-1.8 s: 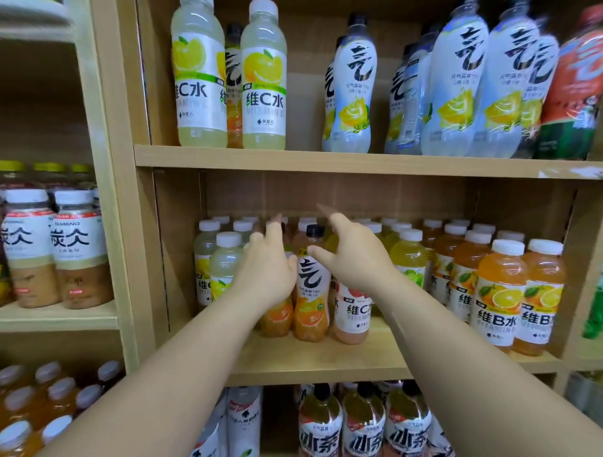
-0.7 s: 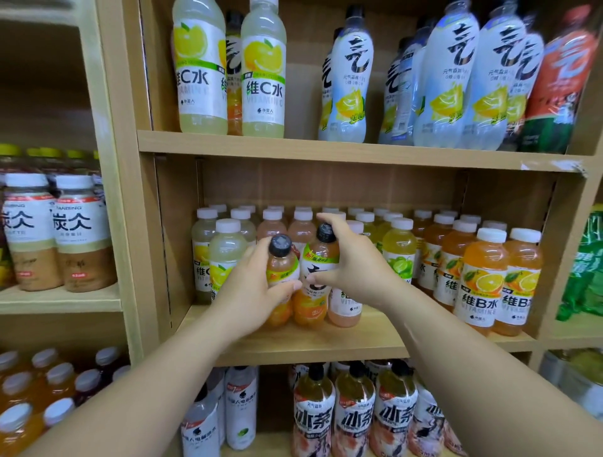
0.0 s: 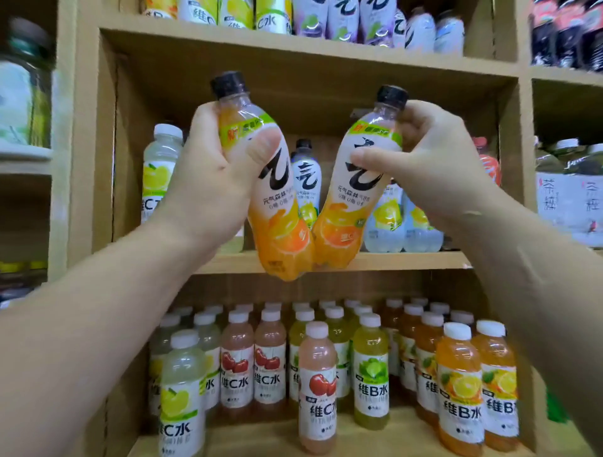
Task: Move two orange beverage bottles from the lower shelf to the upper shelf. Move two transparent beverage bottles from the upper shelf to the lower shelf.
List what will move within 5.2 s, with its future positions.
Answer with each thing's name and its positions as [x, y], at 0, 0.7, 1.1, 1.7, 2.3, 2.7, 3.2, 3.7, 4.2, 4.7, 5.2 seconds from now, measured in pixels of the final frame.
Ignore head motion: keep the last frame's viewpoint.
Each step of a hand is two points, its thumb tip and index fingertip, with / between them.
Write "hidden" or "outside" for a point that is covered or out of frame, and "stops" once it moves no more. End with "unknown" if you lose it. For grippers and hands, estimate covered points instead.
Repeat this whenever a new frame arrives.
orange soda bottle with black cap: [266, 179] [281, 189] [290, 194] [299, 196] stops
orange soda bottle with black cap: [360, 179] [341, 189] [336, 193] [338, 199] stops
pale lemon vitamin water bottle: [161, 177] [161, 177] [161, 177] [161, 177] [163, 192] [166, 191] [85, 200] [82, 405] [115, 443] [114, 441] [117, 438]
pale lemon vitamin water bottle: [234, 240] [234, 240] [234, 240] [234, 240] [215, 193] [217, 195] [192, 179] [216, 377] [211, 410] [199, 390] [195, 383]
left hand: [272, 129]/[253, 116] [298, 143]/[269, 136] [303, 167]/[273, 139] [265, 200]/[255, 161] [171, 206]/[128, 168] [182, 215]/[154, 190] [114, 249]/[84, 189] outside/[72, 386] outside/[98, 429] outside/[91, 433] outside/[91, 439]
right hand: [353, 159]/[374, 129] [320, 163]/[338, 151] [328, 160]/[344, 154] [324, 180]/[338, 137] [207, 206]/[247, 160] [203, 225]/[253, 180] [181, 221]/[212, 198] [194, 445]/[224, 384] outside/[220, 406] [184, 434]/[218, 412] [176, 429]/[206, 414]

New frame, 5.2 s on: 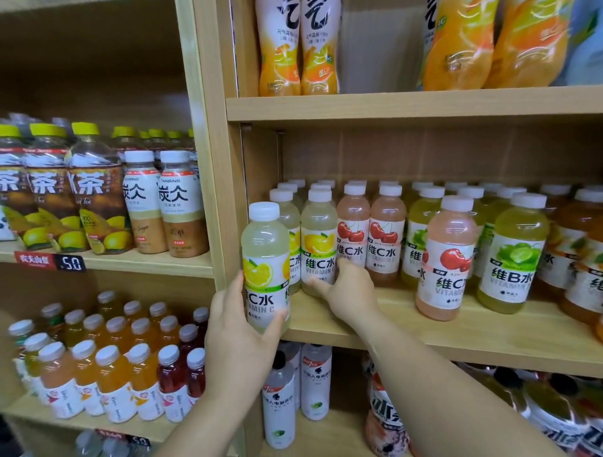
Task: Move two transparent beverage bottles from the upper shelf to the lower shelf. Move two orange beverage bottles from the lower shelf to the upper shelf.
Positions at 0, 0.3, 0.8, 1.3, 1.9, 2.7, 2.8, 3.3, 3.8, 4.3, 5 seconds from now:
orange soda bottle with black cap: [462, 33] [462, 33] [462, 33] [462, 33] [462, 33] [462, 33] [462, 33] [462, 33] [462, 33] [462, 33] outside
orange soda bottle with black cap: [529, 36] [529, 36] [529, 36] [529, 36] [529, 36] [529, 36] [529, 36] [529, 36] [529, 36] [529, 36] outside
pale lemon vitamin water bottle: [266, 269] [273, 262] [277, 252] stops
pink cherry vitamin water bottle: [447, 259] [447, 259] [447, 259] [447, 259] [447, 259] [406, 253] [388, 251] [356, 242] stops
left hand: [285, 311]/[246, 266] [294, 300]/[254, 274] [297, 294]/[257, 275] [291, 292]/[254, 257] [354, 291]/[328, 255] [388, 274]/[376, 244] [377, 276]/[368, 247] [355, 273]/[342, 248] [371, 281]/[356, 253] [503, 36]/outside [439, 30]/outside
right hand: [304, 276]/[325, 270] [314, 278]/[335, 259] [318, 272]/[332, 257] [316, 272]/[332, 256] [420, 266]/[422, 265] [406, 283]/[416, 256] [390, 283]/[399, 255] [359, 277]/[366, 250] [431, 253]/[433, 246] outside [513, 36]/[559, 14]

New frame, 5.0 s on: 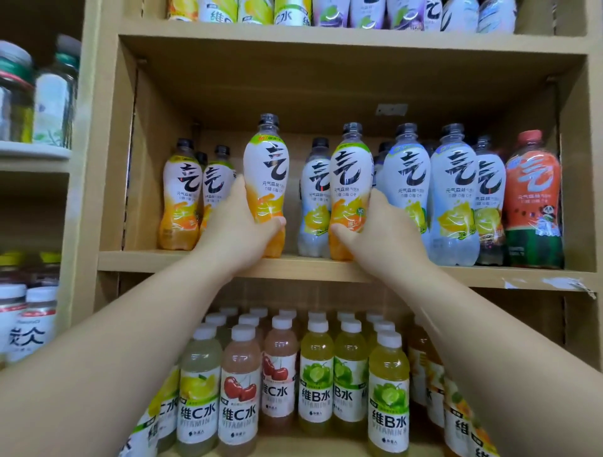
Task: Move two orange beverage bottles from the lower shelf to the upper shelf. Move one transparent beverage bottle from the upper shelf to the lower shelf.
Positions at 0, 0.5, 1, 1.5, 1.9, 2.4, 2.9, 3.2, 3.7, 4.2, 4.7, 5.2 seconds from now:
orange soda bottle with black cap: [267, 185] [179, 181] [167, 180] [155, 180] [152, 180] [155, 183] [159, 185] [159, 185] hidden hidden hidden hidden
orange soda bottle with black cap: [351, 191] [257, 183] [220, 189] [204, 189] [201, 191] [205, 193] [202, 190] [202, 190] hidden hidden hidden hidden
left hand: [283, 215]/[254, 180] [198, 216]/[161, 175] [186, 221]/[187, 185] [173, 230]/[176, 199] [164, 226]/[164, 210] [159, 228]/[167, 207] [163, 236]/[163, 214] [248, 289]/[241, 254] [591, 368]/[531, 308] outside outside outside
right hand: [335, 222]/[364, 211] [240, 216]/[273, 209] [203, 219]/[233, 220] [189, 218]/[216, 221] [195, 226]/[213, 230] [195, 227]/[218, 229] [209, 214]/[223, 210] [286, 278]/[299, 260] outside outside outside outside

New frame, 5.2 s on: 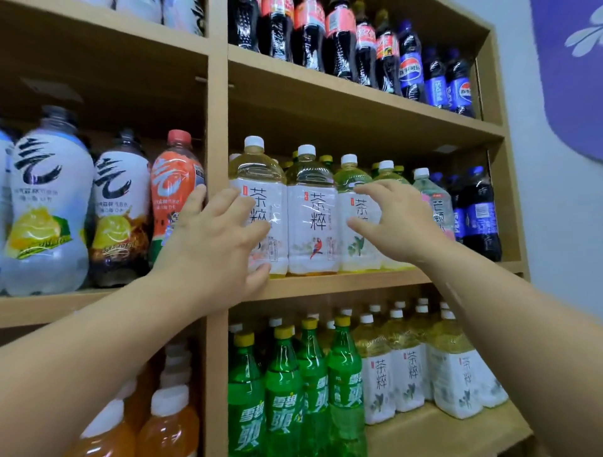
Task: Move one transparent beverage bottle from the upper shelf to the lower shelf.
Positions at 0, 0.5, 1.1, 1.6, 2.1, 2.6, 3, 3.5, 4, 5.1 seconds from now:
clear bottle with pink label: [433, 203] [433, 203] [433, 203] [477, 214] [467, 360] outside outside outside outside outside
left hand: [263, 268]/[251, 235] [354, 236]/[336, 199] [384, 227]/[374, 183] [421, 230]/[394, 190] [465, 332]/[418, 267] outside outside outside outside [363, 453]/[343, 433]
right hand: [346, 214]/[355, 186] [398, 198]/[398, 176] [425, 210]/[442, 183] [462, 207]/[483, 171] [449, 363]/[456, 294] outside outside outside outside [377, 432]/[382, 414]

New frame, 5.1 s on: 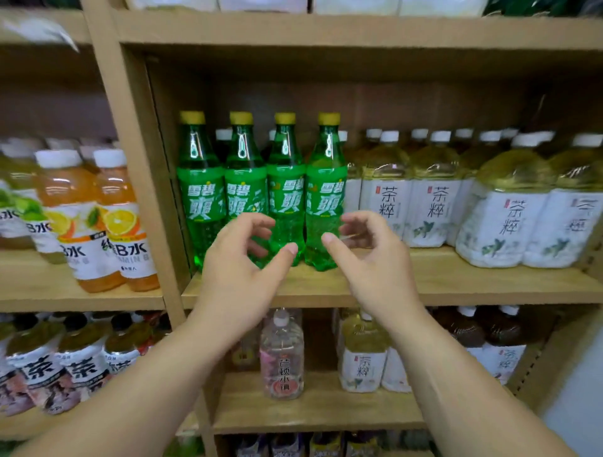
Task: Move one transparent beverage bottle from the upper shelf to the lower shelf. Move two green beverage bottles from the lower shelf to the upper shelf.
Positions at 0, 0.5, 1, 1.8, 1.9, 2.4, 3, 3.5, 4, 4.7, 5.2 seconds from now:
green Sprite bottle: [326, 192] [326, 202] [454, 114] outside outside outside outside stops
left hand: [293, 246]/[277, 225] [330, 200]/[310, 164] [510, 85]/outside [517, 1]/[464, 6] [515, 1]/[464, 5] outside [357, 60]/[347, 2] outside outside outside outside
right hand: [323, 236]/[338, 224] [318, 227]/[341, 190] [450, 160]/[511, 81] outside outside outside outside outside outside outside outside

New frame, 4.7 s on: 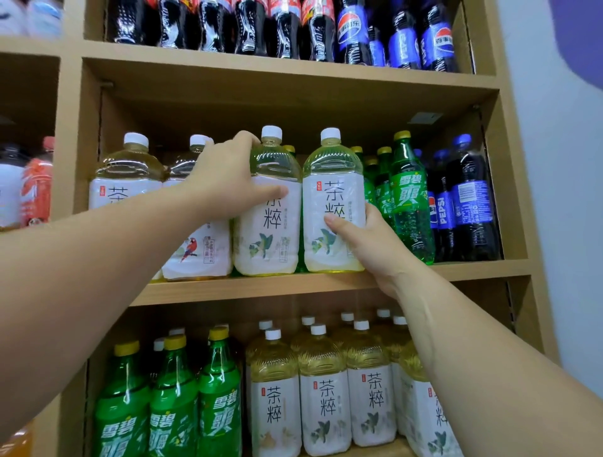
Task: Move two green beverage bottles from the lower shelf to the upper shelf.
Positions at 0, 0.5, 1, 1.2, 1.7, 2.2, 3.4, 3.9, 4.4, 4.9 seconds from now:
large green tea bottle with white label: [269, 203] [277, 193] [304, 382] [318, 439] [314, 436] [315, 429] [303, 423] stops
large green tea bottle with white label: [334, 202] [351, 195] [414, 335] [400, 402] [391, 418] [387, 409] [383, 402] stops
green Sprite bottle: [174, 405] [174, 405] [174, 405] [174, 405] [174, 405] [174, 405] [174, 405] [174, 405] [174, 405] [182, 425]
green Sprite bottle: [220, 398] [220, 398] [220, 398] [220, 398] [220, 398] [220, 398] [220, 398] [220, 398] outside outside
left hand: [290, 187]/[259, 146] [300, 193]/[275, 125] [326, 353]/[285, 263] [334, 408]/[303, 336] [320, 422]/[286, 361] outside/[282, 399] outside/[143, 421] outside/[153, 448] outside/[149, 440] outside/[152, 435]
right hand: [324, 218]/[338, 205] [342, 219]/[375, 181] [407, 383]/[445, 297] [399, 435]/[431, 364] [387, 447]/[411, 389] [392, 443]/[415, 411] [270, 421]/[282, 393] outside/[224, 435] outside/[225, 434] [225, 453]/[245, 412]

